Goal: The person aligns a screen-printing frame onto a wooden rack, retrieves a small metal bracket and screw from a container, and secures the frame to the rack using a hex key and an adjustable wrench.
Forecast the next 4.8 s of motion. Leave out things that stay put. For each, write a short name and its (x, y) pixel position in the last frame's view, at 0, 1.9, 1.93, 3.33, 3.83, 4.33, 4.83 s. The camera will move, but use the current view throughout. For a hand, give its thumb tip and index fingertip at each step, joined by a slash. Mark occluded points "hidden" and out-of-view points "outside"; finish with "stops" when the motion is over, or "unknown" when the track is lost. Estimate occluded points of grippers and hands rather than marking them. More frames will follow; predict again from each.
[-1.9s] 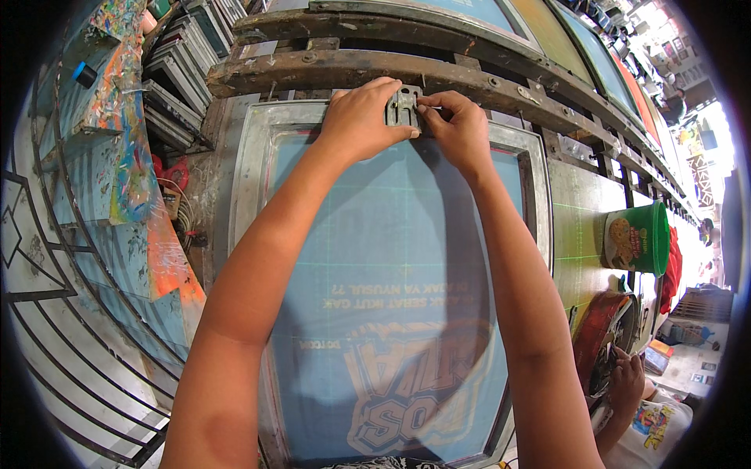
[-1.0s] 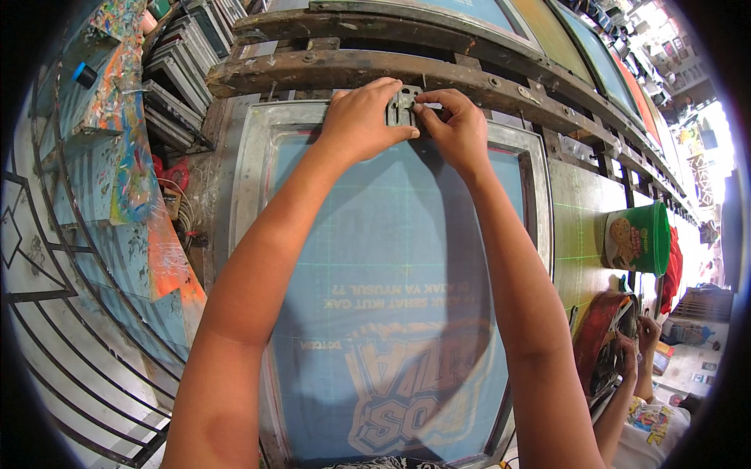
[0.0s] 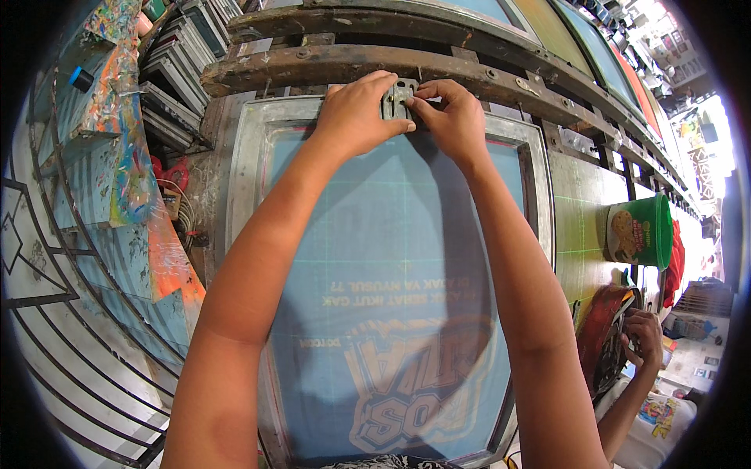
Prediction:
small metal bolt: hidden hidden hidden hidden (332, 165) (387, 92) (384, 99)
left hand: (407, 127)/(390, 77) (407, 126)/(392, 77) (407, 127)/(392, 77) (404, 115)/(387, 66) (373, 70)/(370, 57) (375, 109)/(379, 72) (386, 123)/(381, 75)
right hand: (409, 103)/(417, 93) (410, 102)/(415, 99) (411, 101)/(415, 99) (443, 82)/(445, 78) (341, 167)/(341, 157) (401, 98)/(399, 90) (394, 101)/(396, 95)

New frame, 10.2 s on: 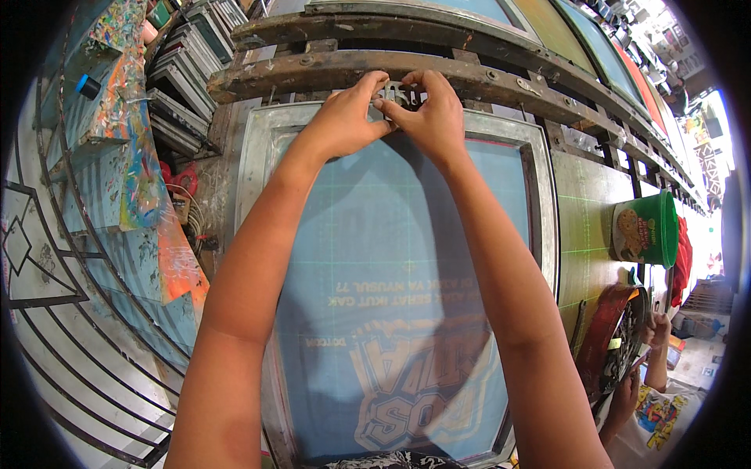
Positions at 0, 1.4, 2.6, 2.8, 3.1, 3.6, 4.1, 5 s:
Y-shaped socket wrench: hidden (557, 391) (533, 291) (529, 275) (533, 240) (539, 81) (433, 70) (444, 62)
small metal bolt: (378, 103) (396, 101) (396, 101) (396, 101) (396, 101) (396, 101) hidden hidden
left hand: (390, 125)/(384, 75) (378, 110)/(380, 70) (386, 124)/(388, 81) (387, 125)/(389, 81) (391, 127)/(391, 83) (397, 127)/(397, 84) (397, 127)/(393, 84) (401, 128)/(405, 87)
right hand: (394, 100)/(399, 93) (565, 395)/(571, 388) (571, 270)/(512, 250) (586, 252)/(507, 234) (614, 230)/(509, 209) (512, 94)/(507, 98) (439, 80)/(435, 68) (436, 79)/(448, 85)

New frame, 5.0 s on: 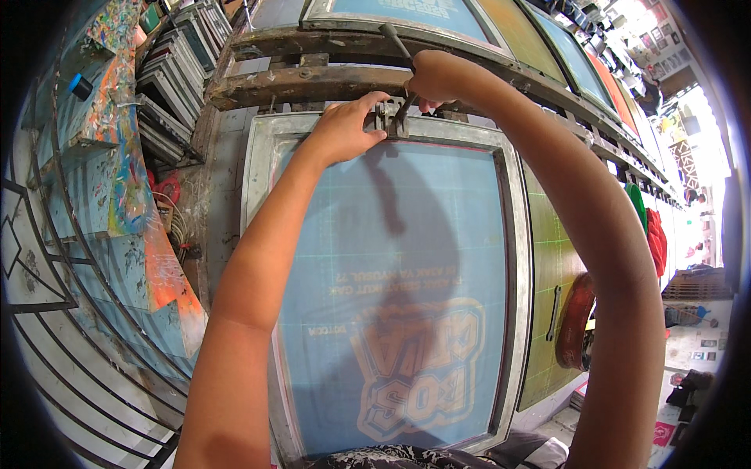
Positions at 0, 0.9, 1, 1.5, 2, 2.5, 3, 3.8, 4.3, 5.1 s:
Y-shaped socket wrench: (418, 77) (415, 72) (408, 74) (409, 84) (404, 69) (420, 93) (411, 89) (411, 71) (421, 91) (404, 70)
right hand: (411, 93)/(421, 97) (421, 67)/(391, 65) (418, 75)/(391, 67) (396, 98)/(421, 83) (404, 82)/(413, 74) (420, 101)/(414, 99) (417, 95)/(413, 99) (411, 82)/(422, 76) (420, 100)/(419, 97) (402, 87)/(406, 81)

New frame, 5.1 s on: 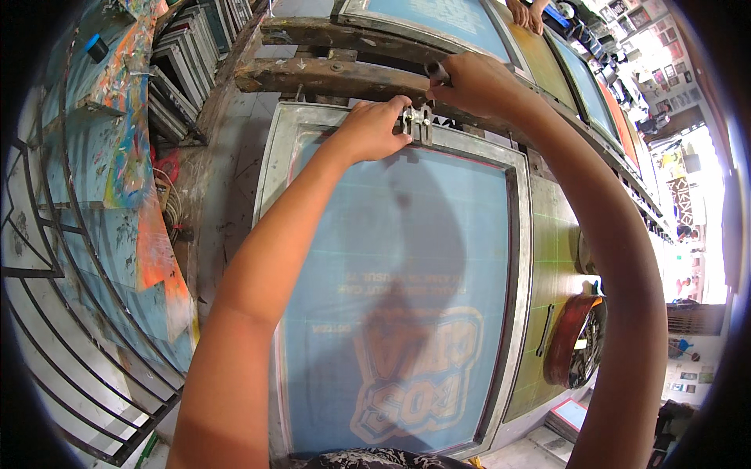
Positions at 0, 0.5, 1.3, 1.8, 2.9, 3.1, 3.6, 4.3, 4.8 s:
Y-shaped socket wrench: (444, 82) (434, 107) (447, 107) (436, 102) (443, 103) (437, 100) (441, 88) (437, 98) (446, 97)
right hand: (440, 98)/(444, 93) (431, 106)/(428, 101) (449, 110)/(442, 108) (437, 104)/(431, 102) (439, 105)/(437, 105) (429, 104)/(432, 101) (416, 100)/(437, 112) (446, 95)/(434, 94) (453, 94)/(442, 100)

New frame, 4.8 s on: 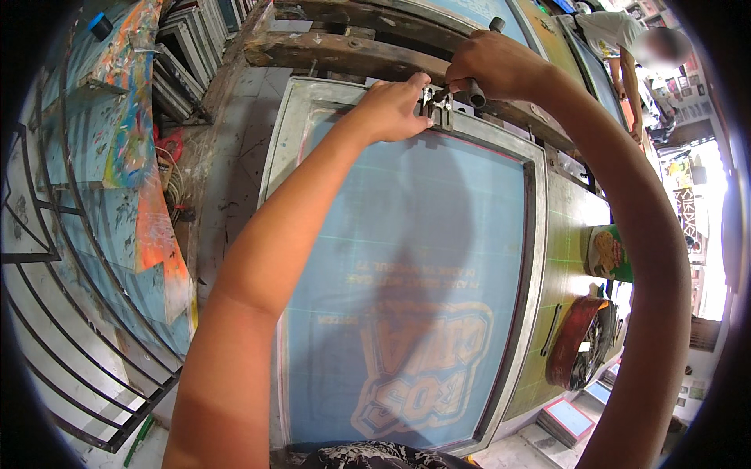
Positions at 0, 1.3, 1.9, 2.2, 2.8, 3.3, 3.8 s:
Y-shaped socket wrench: (468, 82) (458, 86) (444, 81) (442, 74) (455, 85) (453, 82) (447, 71)
right hand: (476, 80)/(463, 85) (459, 93)/(453, 85) (441, 83)/(446, 79) (435, 85)/(453, 85) (465, 86)/(449, 87) (433, 80)/(446, 77) (426, 78)/(457, 79)

